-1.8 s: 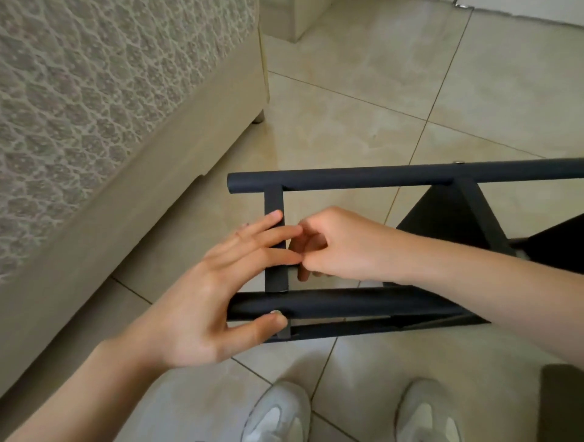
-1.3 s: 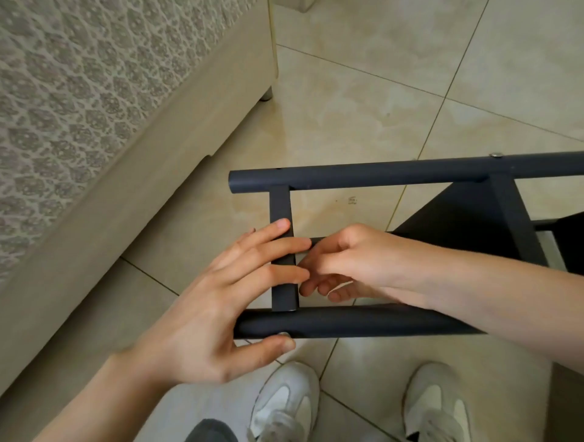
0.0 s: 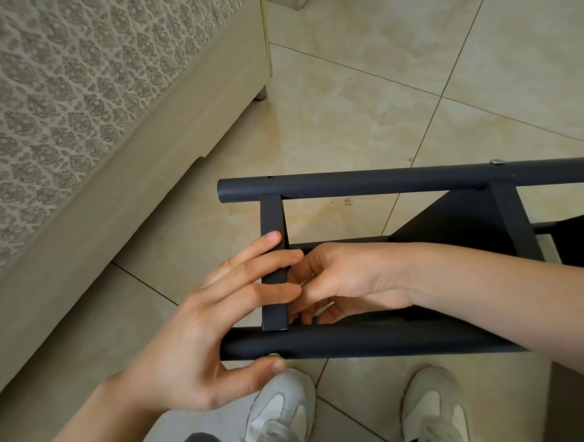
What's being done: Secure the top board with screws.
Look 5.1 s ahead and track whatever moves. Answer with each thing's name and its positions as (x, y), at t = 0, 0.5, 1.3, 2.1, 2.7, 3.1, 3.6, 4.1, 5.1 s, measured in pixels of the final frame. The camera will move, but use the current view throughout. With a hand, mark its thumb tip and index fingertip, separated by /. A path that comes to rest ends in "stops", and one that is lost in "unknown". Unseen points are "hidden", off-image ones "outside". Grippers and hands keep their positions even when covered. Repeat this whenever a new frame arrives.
left hand: (293, 341)/(300, 286) (294, 339)/(300, 285) (293, 341)/(298, 286) (293, 340)/(298, 283) (295, 340)/(301, 283) (295, 340)/(301, 286) (295, 338)/(301, 281) (296, 340)/(302, 282) (285, 310)/(293, 281)

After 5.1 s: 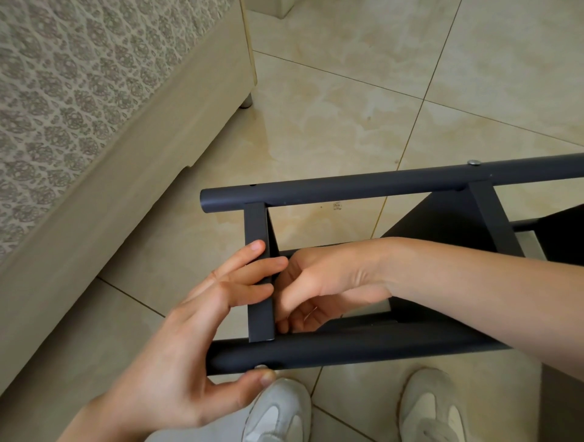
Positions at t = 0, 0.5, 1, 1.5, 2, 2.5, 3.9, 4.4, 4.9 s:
black three-tier shelf rack: (454, 260) (453, 261) (452, 261) (452, 260) (453, 261) (453, 261) (496, 297) (496, 292) (519, 262)
left hand: (270, 322)/(279, 291) (281, 355)/(275, 295) (281, 354)/(275, 294) (281, 352)/(275, 293) (280, 352)/(274, 293) (280, 352)/(274, 293) (283, 367)/(236, 265) (255, 330)/(264, 257) (232, 226)/(232, 174)
right hand: (269, 321)/(270, 327) (269, 319)/(275, 330) (271, 318)/(276, 334) (270, 322)/(270, 331) (269, 315)/(273, 333) (267, 317)/(262, 322) (383, 329)/(351, 303) (416, 304)/(384, 283) (435, 252)/(399, 232)

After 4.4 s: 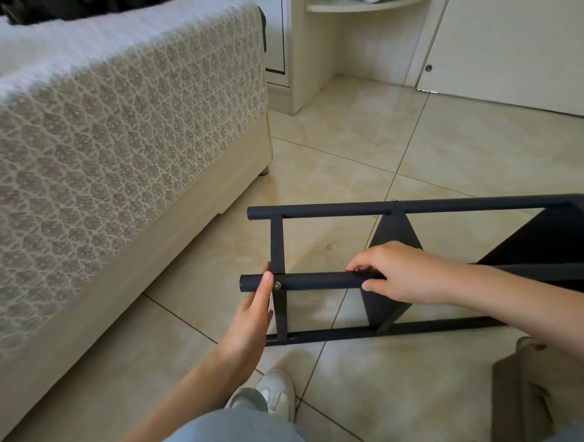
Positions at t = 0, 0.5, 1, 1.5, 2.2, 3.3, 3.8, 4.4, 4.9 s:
black three-tier shelf rack: (396, 269) (392, 245) (379, 190) (413, 160) (541, 198) (552, 223) (551, 202) (521, 197) (508, 202)
left hand: (272, 274)/(276, 256) (270, 217)/(265, 205) (281, 36)/(266, 43) outside outside outside (536, 29)/outside (441, 54)/(431, 13) (415, 93)/(380, 110)
right hand: (360, 281)/(344, 272) (363, 246)/(348, 239) (378, 138)/(360, 117) (466, 106)/(462, 70) (544, 174)/outside outside outside outside outside

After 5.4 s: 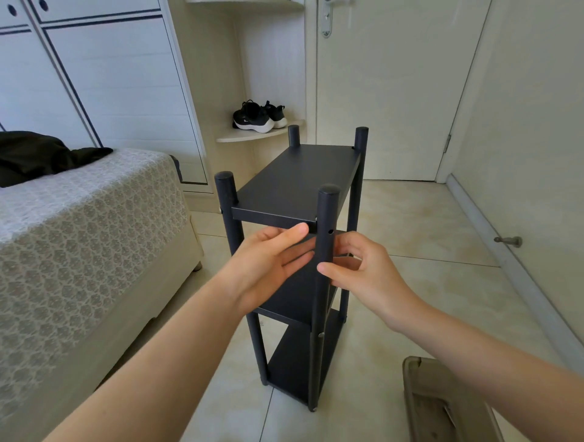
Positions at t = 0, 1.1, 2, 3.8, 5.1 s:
black three-tier shelf rack: (297, 284) (307, 280) (319, 293) (323, 291) (325, 293)
translucent brown plastic bin: (447, 406) (447, 406) (450, 422) (386, 405) (386, 405)
left hand: (307, 228)/(304, 236) (319, 223)/(330, 220) (346, 233)/(350, 223) (347, 237)/(354, 228) (350, 238)/(354, 225)
right hand: (316, 264)/(321, 244) (331, 263)/(334, 251) (407, 401)/(426, 399) (373, 403)/(374, 398) (357, 364)/(356, 358)

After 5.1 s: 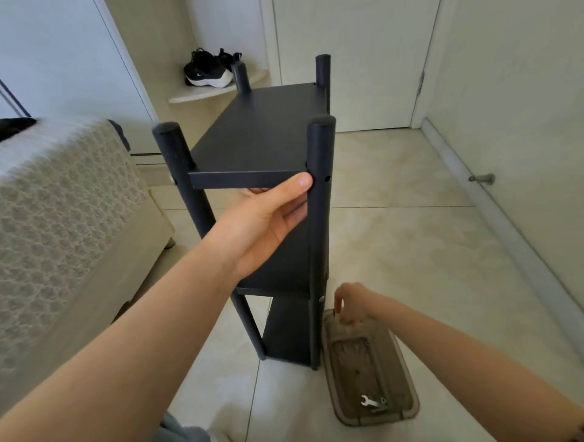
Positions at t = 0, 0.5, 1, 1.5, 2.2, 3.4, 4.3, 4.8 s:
black three-tier shelf rack: (287, 251) (282, 258) (281, 256) (282, 258) (280, 258) (278, 258) stops
long silver screw: hidden (331, 270) (344, 176) (339, 188) (333, 184) (321, 178) stops
left hand: (309, 182)/(314, 167) (306, 177)/(314, 160) (306, 185)/(310, 169) (303, 186)/(308, 175) (306, 184)/(312, 176) (303, 182)/(310, 173) (300, 184)/(308, 171) (303, 189)/(302, 202)
right hand: (340, 318)/(338, 312) (336, 261)/(334, 259) (353, 192)/(354, 186) (346, 206)/(348, 198) (335, 197)/(337, 189) (321, 185)/(324, 177) (320, 178)/(324, 178) (319, 175)/(302, 145)

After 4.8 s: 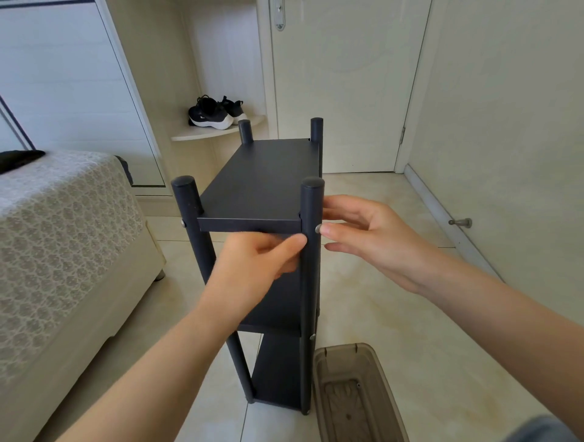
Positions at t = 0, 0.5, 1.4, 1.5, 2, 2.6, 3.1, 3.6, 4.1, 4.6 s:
black three-tier shelf rack: (276, 296) (275, 298) (278, 299) (278, 298) (278, 294) (289, 286) (295, 284) (297, 280) (303, 279) (300, 283)
translucent brown plastic bin: (357, 397) (357, 397) (357, 397) (357, 397) (357, 397) (357, 397) (364, 393) (403, 375) (421, 374) (420, 374)
left hand: (304, 236)/(302, 246) (324, 223)/(302, 208) (319, 225)/(307, 205) (317, 225)/(304, 208) (319, 222)/(304, 205) (315, 217)/(300, 206) (318, 217)/(301, 207) (318, 216)/(300, 207) (319, 215)/(298, 212) (322, 216)/(305, 208)
right hand: (318, 225)/(305, 199) (320, 223)/(303, 208) (306, 200)/(295, 203) (316, 202)/(304, 207) (338, 310)/(336, 315) (351, 415)/(350, 412) (366, 426)/(367, 424) (401, 406)/(397, 403) (416, 410)/(411, 400) (399, 369)/(396, 371)

